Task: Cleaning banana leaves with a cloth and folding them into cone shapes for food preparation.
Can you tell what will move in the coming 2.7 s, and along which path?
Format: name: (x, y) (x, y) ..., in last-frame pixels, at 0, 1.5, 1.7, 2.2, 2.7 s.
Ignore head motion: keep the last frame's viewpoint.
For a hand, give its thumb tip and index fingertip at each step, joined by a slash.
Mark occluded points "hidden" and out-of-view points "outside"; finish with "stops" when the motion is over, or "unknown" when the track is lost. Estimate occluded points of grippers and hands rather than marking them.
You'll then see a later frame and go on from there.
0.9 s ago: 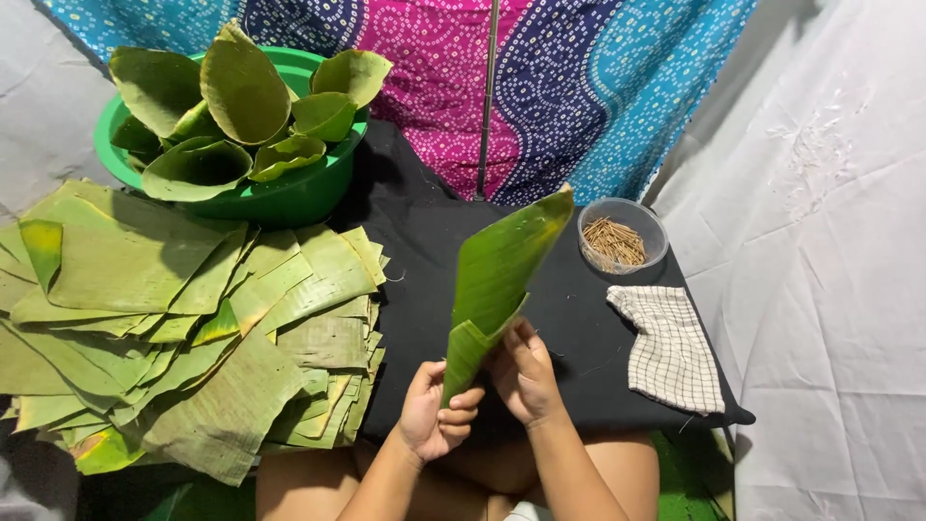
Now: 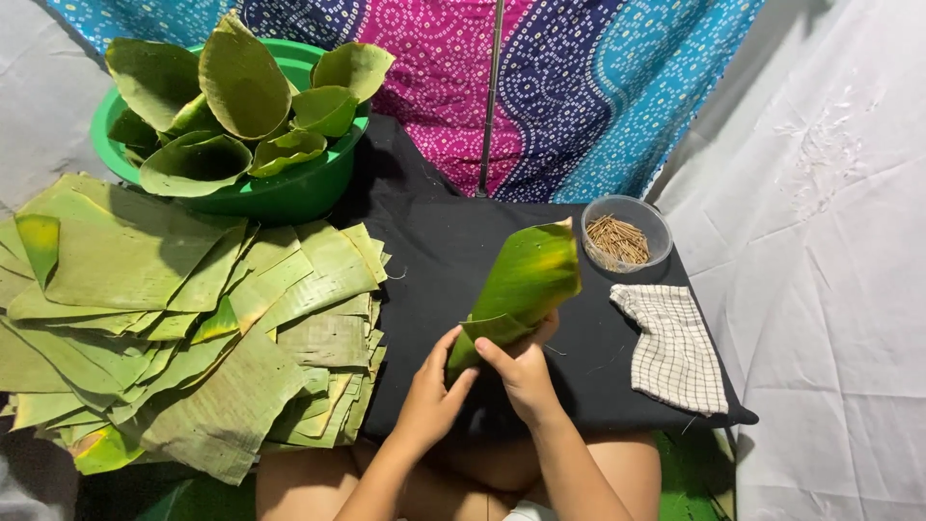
green banana leaf cone with yellow patch: (518, 289) (415, 308) (426, 313) (468, 171) (397, 23)
left hand: (470, 376)/(459, 331) (459, 357)/(430, 323) (448, 353)/(419, 305) (397, 227)/(378, 150) (271, 173)/(258, 125)
right hand: (485, 347)/(530, 298) (450, 361)/(459, 314) (469, 371)/(461, 301) (481, 165)/(428, 151) (422, 34)/(389, 35)

